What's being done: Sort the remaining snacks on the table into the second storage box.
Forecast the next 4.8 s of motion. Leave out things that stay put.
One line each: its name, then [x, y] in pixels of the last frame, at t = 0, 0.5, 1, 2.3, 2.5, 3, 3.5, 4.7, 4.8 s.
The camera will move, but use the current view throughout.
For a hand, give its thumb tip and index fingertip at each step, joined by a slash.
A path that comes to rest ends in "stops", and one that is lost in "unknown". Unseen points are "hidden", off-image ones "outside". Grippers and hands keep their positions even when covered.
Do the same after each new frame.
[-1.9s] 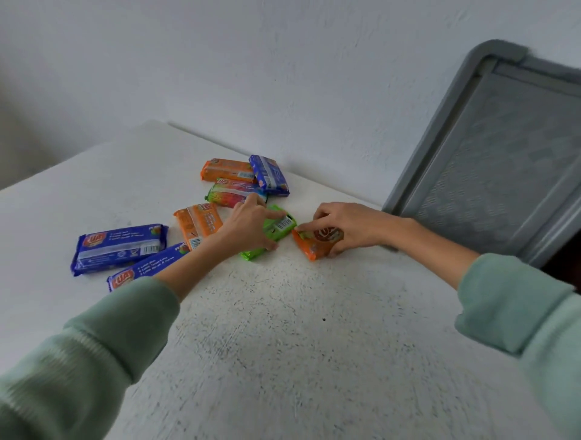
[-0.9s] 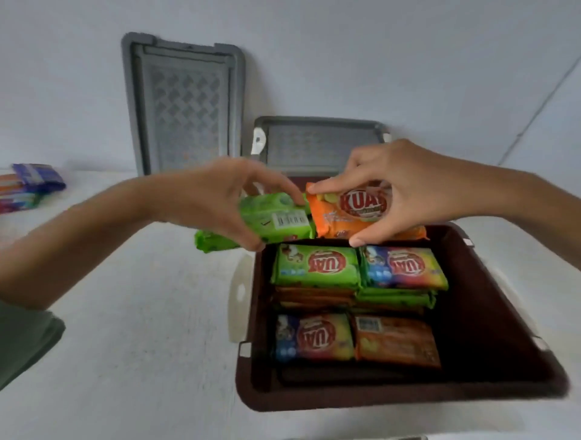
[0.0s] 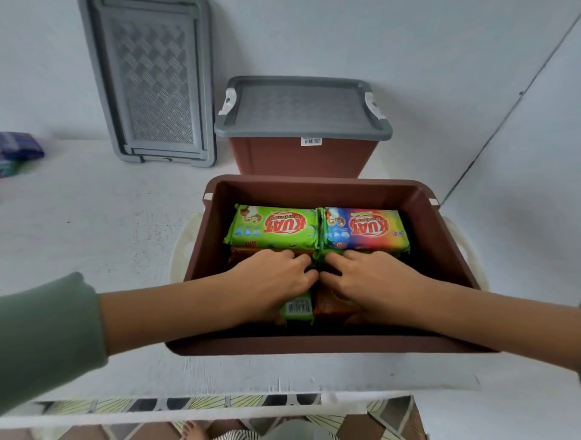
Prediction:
green snack packet: [292, 308] [293, 303] [270, 294] [270, 294] [270, 294] [270, 294] [270, 294] hidden hidden
orange snack packet: [334, 306] [332, 303] [357, 293] [357, 293] [357, 293] [357, 293] [357, 293] hidden hidden
blue snack packet: hidden hidden hidden outside outside outside [93, 102] [277, 279] [277, 282]
blue snack packet: hidden hidden hidden outside outside outside [117, 119] [352, 291] [352, 292]
left hand: [295, 316]/[317, 268] [293, 308]/[314, 261] [302, 278]/[315, 254] outside outside outside [95, 129]/[113, 84] [264, 337]/[273, 287] [261, 345]/[274, 289]
right hand: [334, 313]/[310, 267] [333, 310]/[312, 262] [300, 263]/[292, 236] outside outside outside [179, 174]/[114, 117] [367, 354]/[335, 281] [371, 358]/[338, 288]

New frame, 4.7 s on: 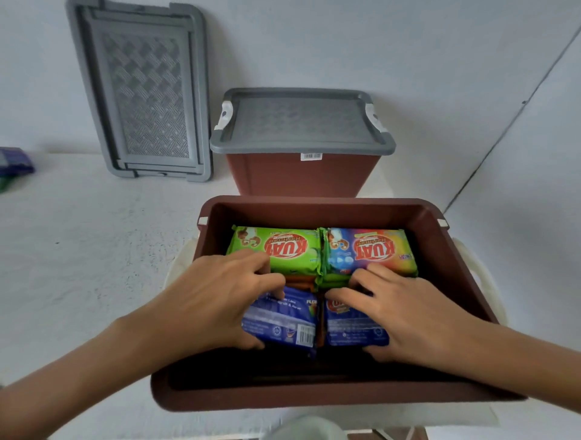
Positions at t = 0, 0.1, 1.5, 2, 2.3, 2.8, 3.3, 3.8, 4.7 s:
blue snack packet: [277, 318] [277, 320] [244, 321] stops
orange snack packet: outside outside outside outside outside outside outside outside [207, 197]
rainbow snack packet: outside outside outside outside outside outside outside outside [307, 196]
left hand: [263, 379]/[273, 320] [260, 387]/[273, 321] [188, 218]/[199, 196] outside outside outside outside outside [237, 225]/[273, 168]
right hand: [376, 392]/[338, 308] [379, 395]/[342, 316] [203, 226]/[192, 193] outside outside outside outside outside [304, 217]/[264, 148]

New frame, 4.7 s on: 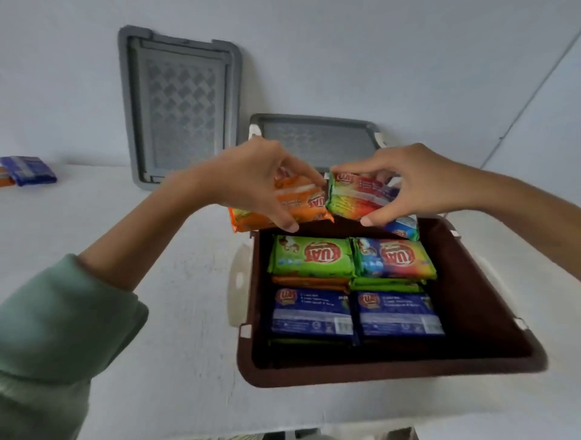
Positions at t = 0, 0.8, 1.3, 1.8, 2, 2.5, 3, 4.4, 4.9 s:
orange snack packet: [283, 205] [338, 318] [345, 315] [319, 311] stops
rainbow snack packet: [370, 205] [392, 316] [388, 315] [402, 318] stops
orange snack packet: [5, 179] [5, 179] [5, 179] [5, 179] [5, 179] [6, 179] [6, 180] [140, 130] [316, 265]
blue snack packet: [29, 170] [29, 170] [29, 170] [29, 170] [29, 170] [29, 170] [29, 170] [202, 130] [372, 254]
left hand: [302, 229]/[330, 183] [337, 339]/[366, 284] [354, 340]/[344, 301] [371, 320]/[356, 285] [338, 253]/[335, 240] [28, 150]/[33, 127] outside [140, 147]/[131, 106] [349, 292]/[342, 233]
right hand: [356, 225]/[325, 166] [387, 322]/[351, 285] [372, 325]/[346, 285] [366, 322]/[345, 285] [339, 268]/[323, 238] [81, 157]/[64, 116] outside/[6, 147] [174, 140]/[162, 86] [371, 278]/[339, 219]

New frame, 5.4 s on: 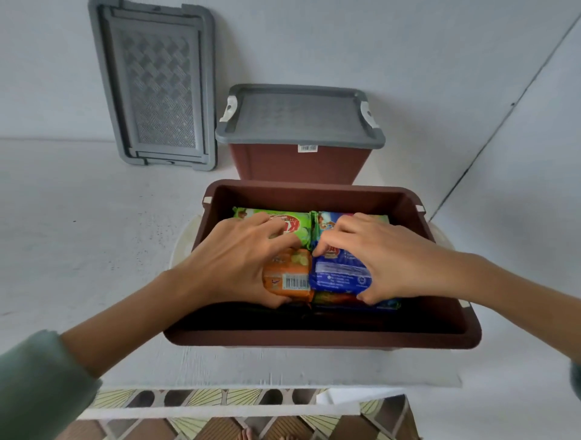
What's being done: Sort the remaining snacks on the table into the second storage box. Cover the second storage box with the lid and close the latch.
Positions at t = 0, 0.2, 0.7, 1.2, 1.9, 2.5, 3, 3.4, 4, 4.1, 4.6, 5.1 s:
orange snack packet: [283, 274] [284, 274] [286, 274] [269, 270] [269, 270] [269, 270] [269, 270] [269, 270] hidden hidden hidden hidden
blue snack packet: [347, 272] [349, 276] [357, 276] [373, 273] [373, 273] [373, 273] [373, 273] [373, 273] hidden hidden hidden hidden
grey plastic box lid: [156, 86] [156, 86] [156, 86] [156, 86] [163, 91] [131, 1] outside [292, 137] [324, 242] [330, 244] [330, 252] [317, 244]
left hand: [296, 299]/[293, 248] [295, 301]/[293, 247] [305, 302]/[300, 245] [220, 153]/[219, 130] [154, 103]/[115, 51] [124, 35]/outside [186, 12]/outside [271, 115]/outside [308, 150]/[347, 149] [315, 163]/[355, 165] [323, 160]/[343, 147] [254, 237]/[240, 194]
right hand: [346, 298]/[308, 252] [342, 305]/[308, 257] [338, 299]/[313, 261] [239, 165]/[226, 128] [180, 110]/[176, 55] [166, 43]/outside [265, 34]/outside [335, 180]/[372, 50] [349, 315]/[376, 256] [357, 310]/[376, 263] [355, 241]/[364, 192] [372, 227]/[393, 194]

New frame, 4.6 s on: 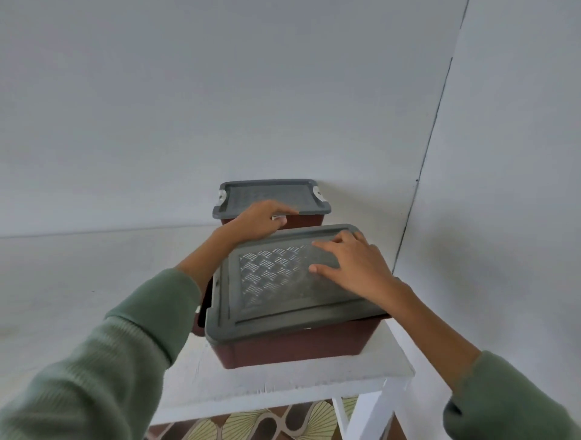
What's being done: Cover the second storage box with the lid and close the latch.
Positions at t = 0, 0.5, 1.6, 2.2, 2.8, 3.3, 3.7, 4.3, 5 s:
grey plastic box lid: [298, 279] [289, 279] [288, 276] [288, 276] [292, 275] [291, 275] [290, 275] [246, 283] [106, 297]
brown plastic storage box: [295, 343] [295, 343] [295, 343] [295, 343] [295, 343] [297, 345] [296, 344] [237, 356] [41, 390]
left hand: [285, 219]/[297, 211] [245, 273]/[233, 247] [219, 259]/[212, 241] [228, 264]/[205, 238] [214, 254]/[201, 241] [224, 264]/[206, 246] [222, 264]/[207, 244] [167, 272]/[159, 250] [60, 290]/[63, 263]
right hand: [309, 262]/[312, 235] [323, 259]/[335, 239] [325, 265]/[340, 250] [317, 271]/[335, 249] [347, 243]/[358, 226] [346, 253]/[354, 234] [351, 253]/[355, 240] [306, 256]/[318, 239] [139, 284]/[159, 264]

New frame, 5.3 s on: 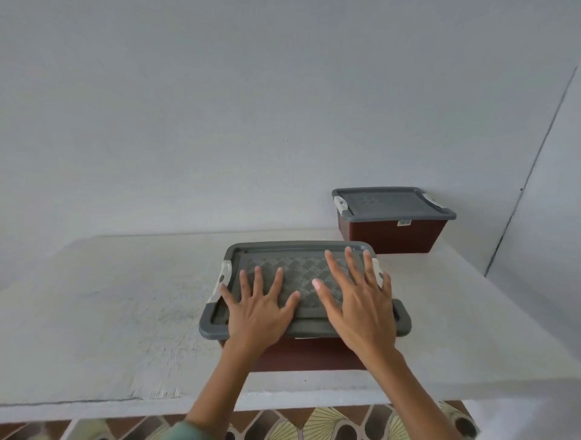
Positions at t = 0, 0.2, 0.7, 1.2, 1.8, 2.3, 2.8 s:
grey plastic box lid: [303, 284] [301, 279] [289, 255] [289, 250] [289, 242] [286, 216] [285, 206]
brown plastic storage box: [300, 354] [302, 342] [292, 308] [291, 302] [292, 293] [291, 256] [289, 243]
left hand: [295, 290]/[279, 262] [306, 279]/[285, 252] [306, 245]/[287, 228] [290, 256]/[283, 237] [285, 256]/[286, 262] [285, 227]/[284, 235] [281, 215]/[280, 223]
right hand: [317, 284]/[327, 249] [324, 271]/[328, 241] [307, 247]/[312, 240] [312, 246]/[311, 256] [307, 252]/[306, 255] [302, 222]/[300, 228] [298, 213]/[298, 221]

